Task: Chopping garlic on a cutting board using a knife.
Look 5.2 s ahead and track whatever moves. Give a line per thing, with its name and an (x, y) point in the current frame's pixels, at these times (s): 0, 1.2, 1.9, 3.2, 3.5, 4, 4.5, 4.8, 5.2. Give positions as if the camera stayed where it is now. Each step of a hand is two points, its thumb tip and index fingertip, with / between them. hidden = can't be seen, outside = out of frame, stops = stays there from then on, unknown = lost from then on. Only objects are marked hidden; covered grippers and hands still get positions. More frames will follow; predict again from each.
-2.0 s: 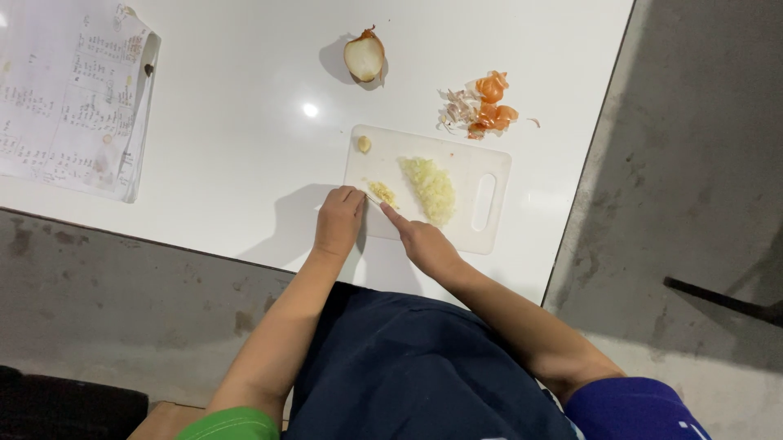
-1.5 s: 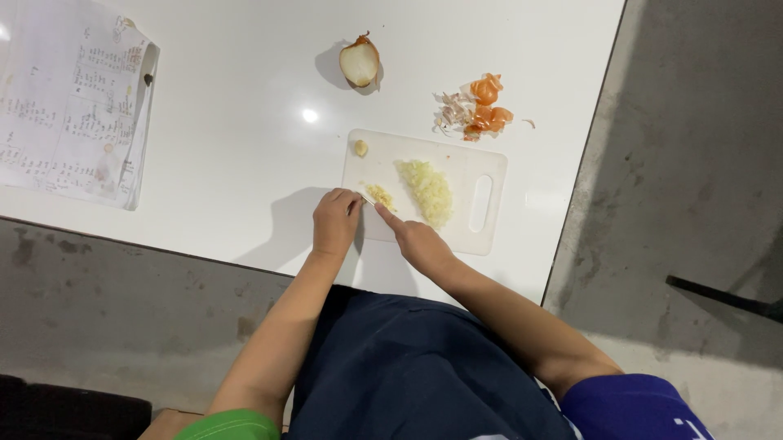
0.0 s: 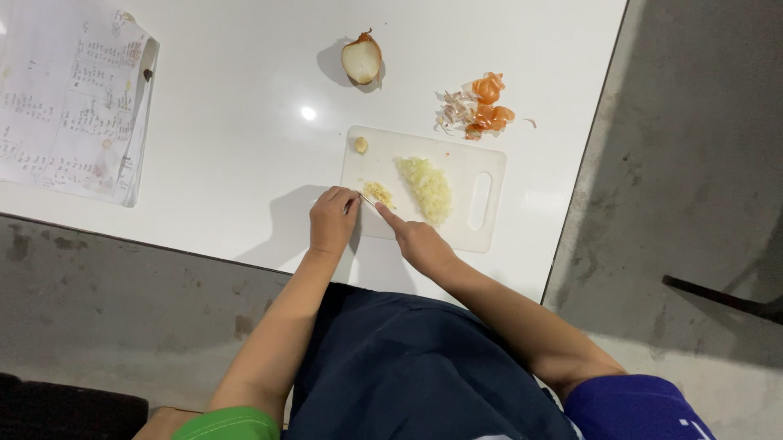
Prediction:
small kitchen knife: (374, 205) (370, 204) (370, 202) (370, 206) (369, 206) (382, 199) (391, 204) (385, 204) (384, 203)
right hand: (398, 231)/(378, 201) (396, 228)/(376, 198) (390, 226)/(375, 198) (389, 227)/(374, 202) (387, 228)/(372, 203) (400, 226)/(385, 197) (410, 228)/(397, 200) (403, 227)/(389, 201) (403, 228)/(389, 202)

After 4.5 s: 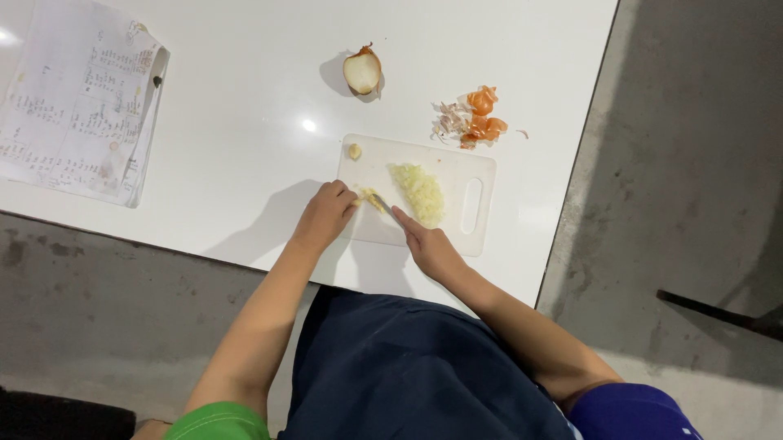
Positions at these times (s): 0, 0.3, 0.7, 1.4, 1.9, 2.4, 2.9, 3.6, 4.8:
right hand: (407, 233)/(394, 205) (399, 232)/(387, 207) stops

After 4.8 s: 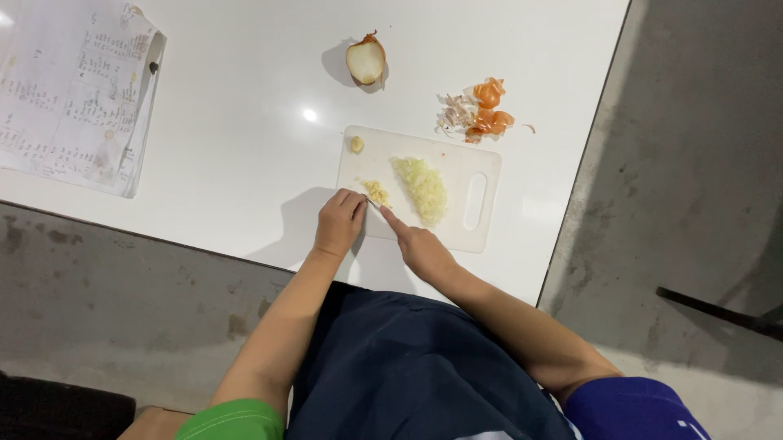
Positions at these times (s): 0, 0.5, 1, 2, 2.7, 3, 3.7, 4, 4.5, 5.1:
left hand: (363, 203)/(362, 201) (361, 204)/(361, 202) (362, 204)/(361, 203) (361, 208)/(360, 207) (362, 209)/(360, 205) (362, 207)/(360, 207) (358, 205)/(356, 204) (357, 206)/(356, 205) (357, 205)/(354, 203) (362, 179)/(362, 178)

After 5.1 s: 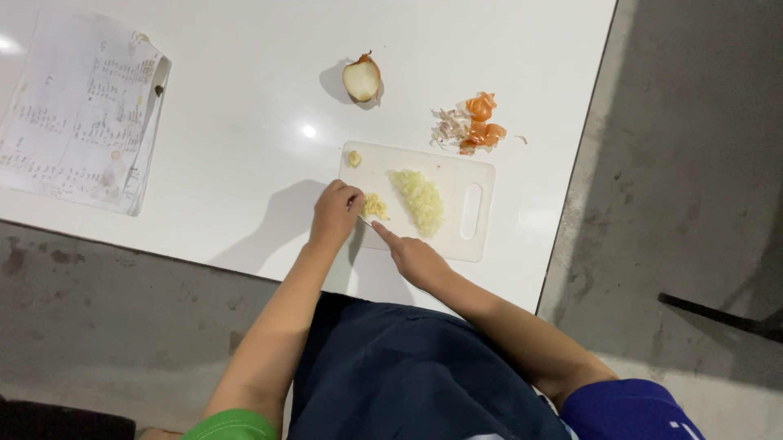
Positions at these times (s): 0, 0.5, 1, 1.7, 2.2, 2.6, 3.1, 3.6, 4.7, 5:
small kitchen knife: (372, 226) (363, 212) (370, 204) (384, 207) (390, 219) (394, 230) (390, 233) (393, 254) (398, 246) (398, 248)
peeled garlic clove: (354, 158) (356, 152) (351, 163) (349, 197) (355, 216) (360, 230) (366, 249) (358, 256) (364, 219) (360, 211)
left hand: (360, 198)/(360, 197) (355, 160)/(362, 144) (350, 168)/(352, 158) (357, 204)/(350, 197) (368, 200)/(339, 177) (356, 194)/(351, 191) (363, 243)/(362, 232) (358, 246)/(357, 238) (362, 214)/(369, 195) (361, 206)/(362, 185)
right hand: (394, 249)/(376, 221) (381, 233)/(366, 208) (389, 230)/(377, 200) (398, 232)/(387, 209) (405, 244)/(394, 222) (408, 250)/(397, 232) (406, 252)/(395, 234) (410, 272)/(401, 251) (408, 268)/(406, 249) (408, 269)/(407, 250)

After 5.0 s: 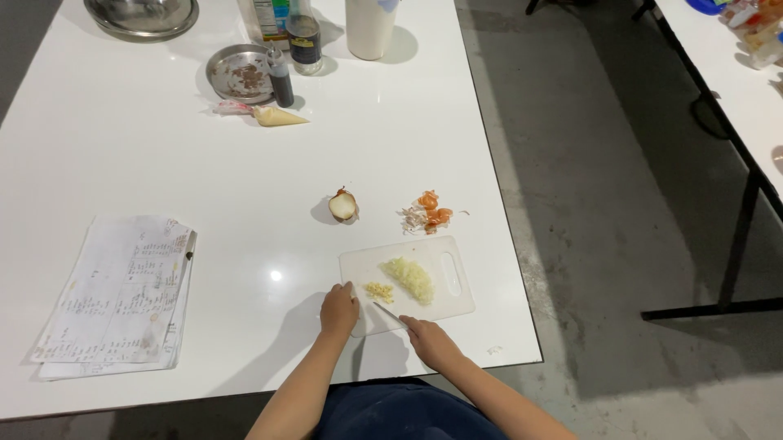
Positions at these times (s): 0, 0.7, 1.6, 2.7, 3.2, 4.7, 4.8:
small kitchen knife: (394, 317) (386, 300) (371, 315) stops
peeled garlic clove: (354, 295) (358, 300) (354, 316) stops
left hand: (353, 300)/(350, 283) (353, 304)/(357, 297) (352, 317)/(353, 313) stops
right hand: (408, 332)/(402, 317) (402, 316)/(392, 301) (396, 331)/(374, 311) (394, 334)/(372, 311) stops

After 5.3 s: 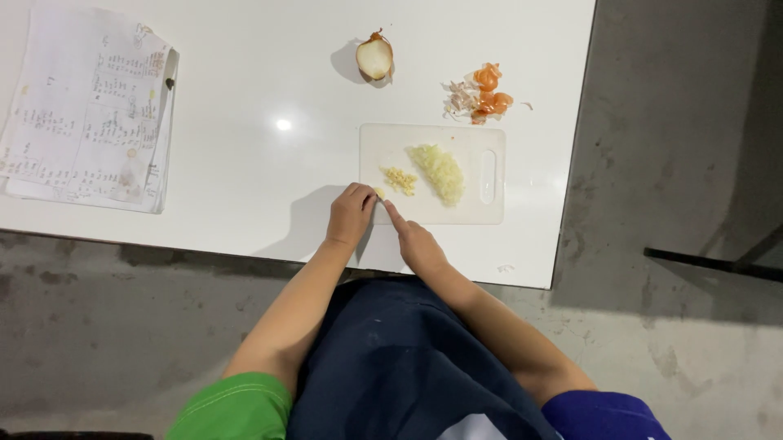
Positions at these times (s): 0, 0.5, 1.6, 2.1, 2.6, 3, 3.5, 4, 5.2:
small kitchen knife: (385, 203) (377, 201) (385, 188) (372, 215) (377, 218) stops
peeled garlic clove: (377, 193) (368, 195) (367, 177) (355, 204) (364, 209) (365, 205) stops
left hand: (373, 198)/(371, 196) (364, 197)/(364, 194) (369, 184)/(373, 178) (355, 206)/(354, 207) (357, 212)/(356, 210) (362, 213)/(362, 210) (369, 213)/(369, 208) (366, 213)/(364, 209) (362, 221)/(363, 212)
right hand: (402, 235)/(390, 200) (399, 231)/(381, 197) (404, 209)/(387, 183) (389, 235)/(374, 209) (396, 240)/(378, 214) (401, 238)/(382, 210) (407, 240)/(388, 210) (412, 241)/(388, 214) (405, 239)/(382, 211)

